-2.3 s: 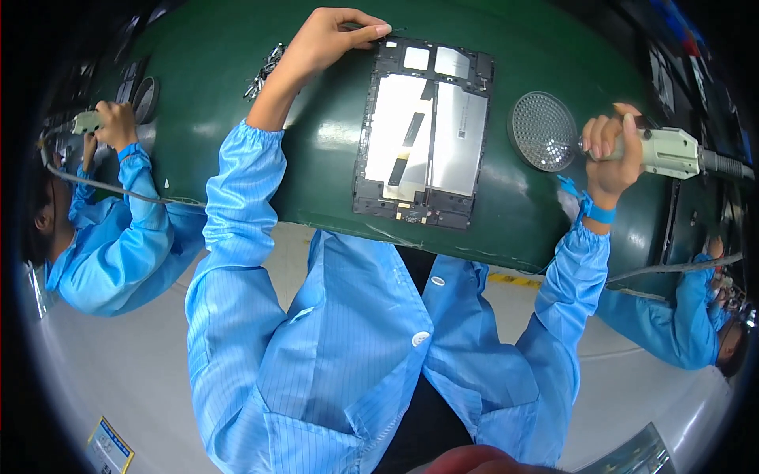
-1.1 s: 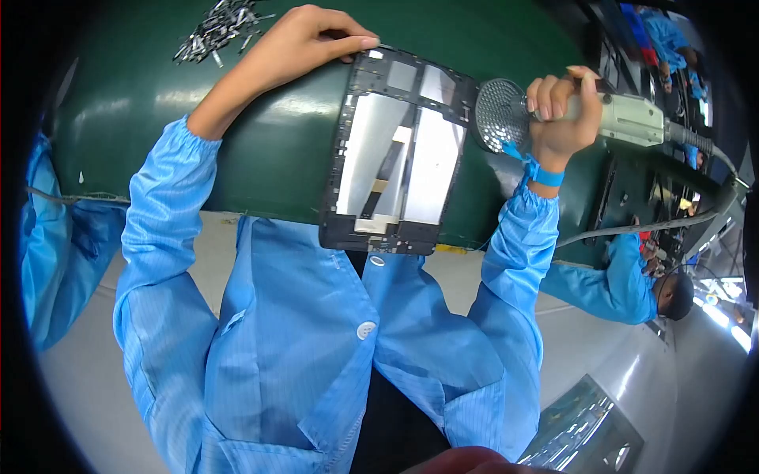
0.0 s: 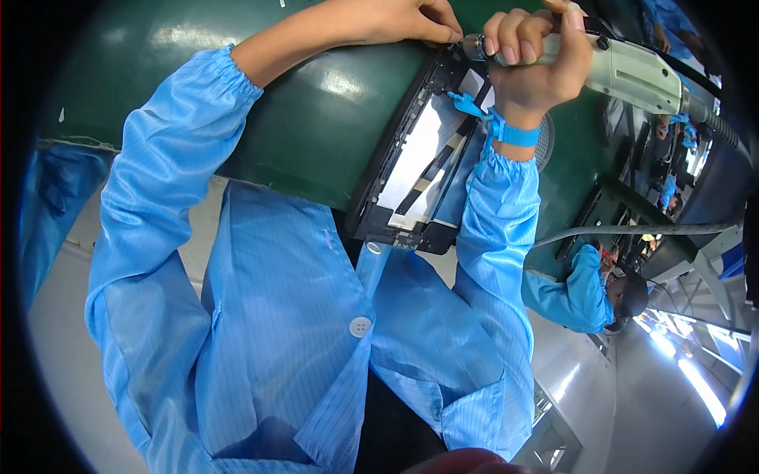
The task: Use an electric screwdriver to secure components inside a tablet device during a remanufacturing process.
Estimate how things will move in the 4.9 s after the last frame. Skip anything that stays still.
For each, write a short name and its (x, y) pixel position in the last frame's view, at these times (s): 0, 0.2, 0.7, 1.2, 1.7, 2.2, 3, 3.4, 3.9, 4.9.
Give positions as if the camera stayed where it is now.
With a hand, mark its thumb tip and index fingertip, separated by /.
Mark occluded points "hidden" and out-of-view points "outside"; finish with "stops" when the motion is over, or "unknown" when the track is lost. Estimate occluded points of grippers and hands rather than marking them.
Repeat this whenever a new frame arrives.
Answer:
pale green electric screwdriver: (611, 69) (612, 73) (608, 72) (601, 48) (608, 61) (539, 11) (643, 147) (623, 189) (617, 194) (611, 185)
open black tablet with silver panels: (429, 154) (433, 157) (433, 157) (430, 159) (438, 161) (461, 177) outside hidden hidden hidden
left hand: (456, 36)/(458, 32) (459, 39)/(463, 35) (462, 42)/(464, 36) (460, 42)/(461, 36) (462, 40)/(450, 34) (372, 239)/(397, 186) outside (498, 32)/(517, 15) (479, 42)/(492, 26) (478, 42)/(491, 26)
right hand: (595, 37)/(583, 18) (596, 42)/(585, 22) (592, 37)/(585, 16) outside/(531, 18) outside outside (634, 117)/(625, 112) (619, 163)/(608, 149) (612, 168)/(599, 152) (602, 158)/(588, 138)

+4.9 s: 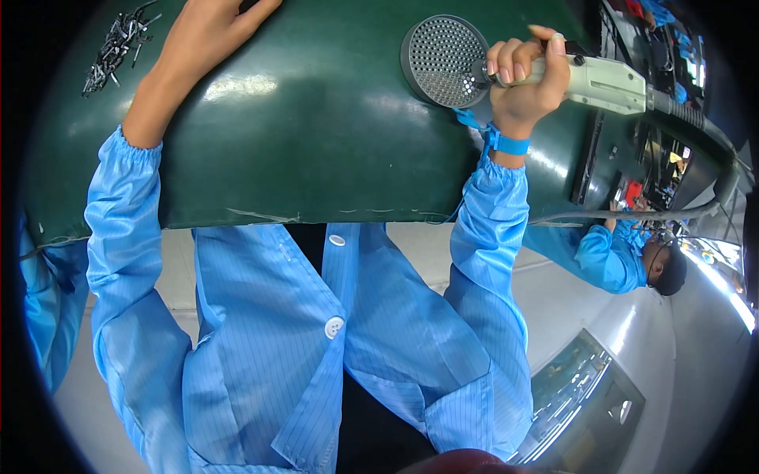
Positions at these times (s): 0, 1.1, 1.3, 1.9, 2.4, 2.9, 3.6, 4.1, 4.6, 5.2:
pale green electric screwdriver: (593, 82) (586, 84) (585, 81) (607, 91) (610, 89) (612, 93) (611, 92) (611, 92) hidden hidden
open black tablet with silver panels: hidden outside outside (308, 61) (307, 69) (307, 69) (307, 69) (312, 73) (326, 103) (307, 106)
left hand: outside outside outside (259, 102)/(225, 93) (148, 35)/(146, 27) outside outside outside outside outside
right hand: (563, 46)/(531, 26) (533, 33)/(532, 23) (536, 37)/(533, 27) (573, 51)/(555, 27) stops

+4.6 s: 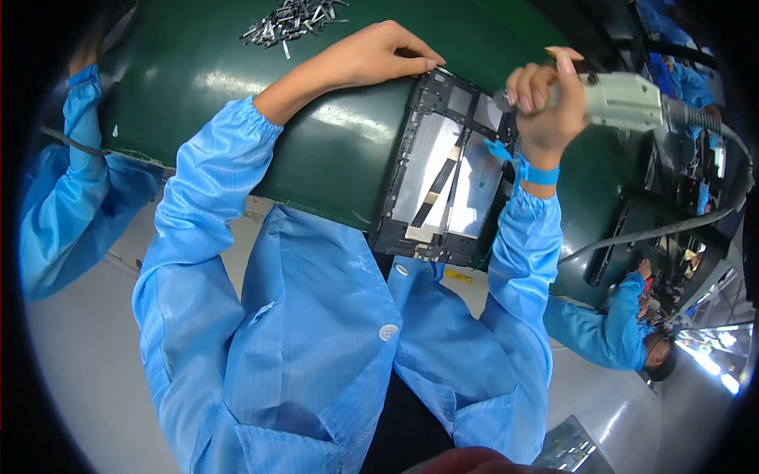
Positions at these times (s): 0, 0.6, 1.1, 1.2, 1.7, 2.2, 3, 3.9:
pale green electric screwdriver: (611, 100) (563, 42) (565, 50) (565, 52) (543, 34) (536, 31) (455, 70) (654, 165)
open black tablet with silver panels: (444, 169) (433, 167) (431, 169) (432, 170) (433, 171) (432, 172) (438, 175) (486, 18)
left hand: (434, 66)/(441, 61) (432, 61)/(439, 59) (434, 64)/(439, 60) (434, 66)/(439, 62) (438, 68)/(447, 66) (439, 69)/(445, 68) (426, 64)/(433, 70) (440, 53)/(453, 19)
right hand: (569, 65)/(549, 49) (521, 12)/(487, 3) (530, 19)/(493, 13) (531, 23)/(493, 16) (495, 7)/(459, 2) outside/(471, 26) outside/(452, 4) (638, 131)/(635, 125)

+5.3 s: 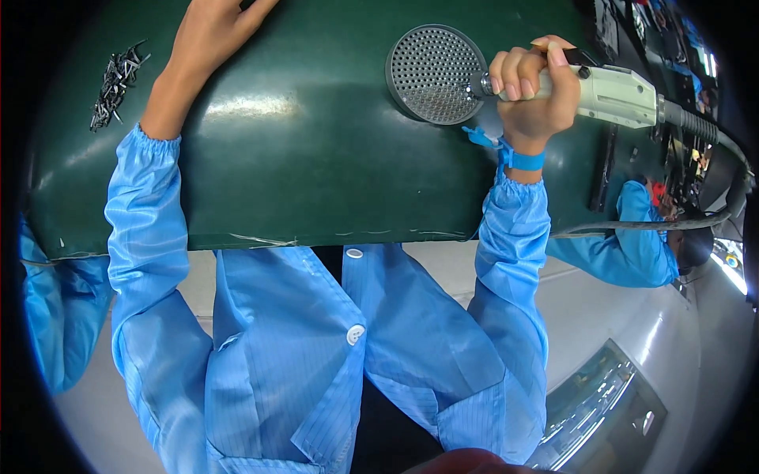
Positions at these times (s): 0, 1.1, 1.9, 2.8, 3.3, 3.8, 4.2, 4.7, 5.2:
pale green electric screwdriver: (602, 94) (604, 81) (592, 93) (604, 89) (610, 94) (612, 94) (614, 95) (618, 92) hidden
open black tablet with silver panels: hidden hidden outside (308, 103) (308, 103) (308, 103) (308, 104) (343, 133) (355, 141)
left hand: outside outside outside (128, 82)/(121, 82) (148, 70)/(137, 68) (214, 10)/(212, 3) outside (259, 29)/(262, 25) (277, 24)/(288, 12)
right hand: (564, 56)/(537, 43) (567, 47)/(532, 10) (543, 52)/(542, 39) (564, 52)/(549, 35) (567, 56)/(553, 39) unknown

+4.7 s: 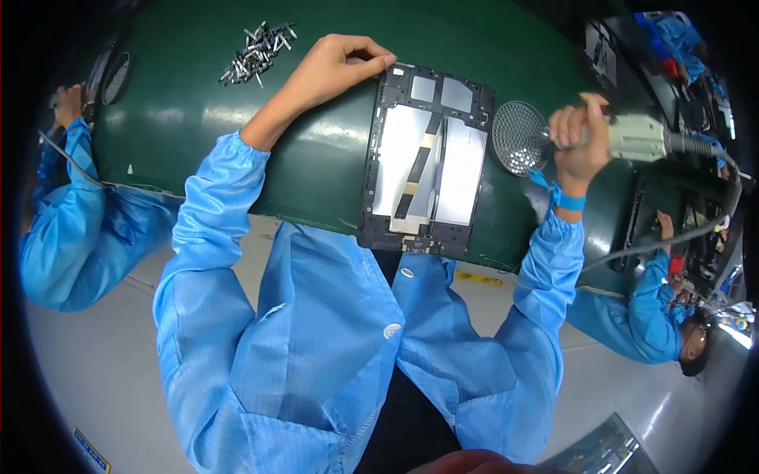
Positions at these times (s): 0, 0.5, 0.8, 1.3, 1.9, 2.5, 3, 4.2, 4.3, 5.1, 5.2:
pale green electric screwdriver: (626, 136) outside outside outside outside outside outside (653, 163) (654, 168) (634, 175) (633, 176)
left hand: (390, 61)/(388, 59) (406, 62)/(410, 56) (392, 54)/(400, 47) (389, 54)/(394, 50) (395, 56)/(401, 52) (403, 56)/(401, 55) (406, 216)/(412, 145) (443, 29)/outside (442, 43)/(456, 13) (434, 79)/(442, 55) (433, 78)/(442, 55)
right hand: (594, 106)/(581, 94) outside outside outside outside/(408, 8) outside/(417, 2) outside (631, 126)/(622, 119) (632, 132)/(622, 124) (612, 148)/(597, 139) (612, 148)/(596, 140)

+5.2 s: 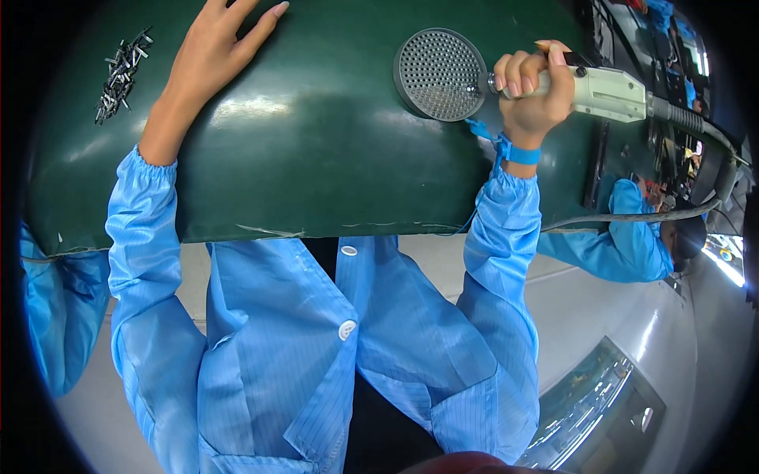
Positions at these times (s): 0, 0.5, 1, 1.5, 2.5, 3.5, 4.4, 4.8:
pale green electric screwdriver: (598, 92) (594, 90) (596, 82) (613, 109) (612, 99) (611, 92) (609, 94) (615, 100)
open black tablet with silver panels: hidden hidden hidden outside (306, 14) (318, 105) (316, 109) (334, 131)
right hand: (562, 56)/(537, 46) (558, 55)/(534, 47) (556, 48)/(533, 25) (578, 70)/(573, 42) (582, 68)/(571, 39) (573, 59)/(562, 30) (566, 61)/(559, 33) (574, 65)/(565, 35)

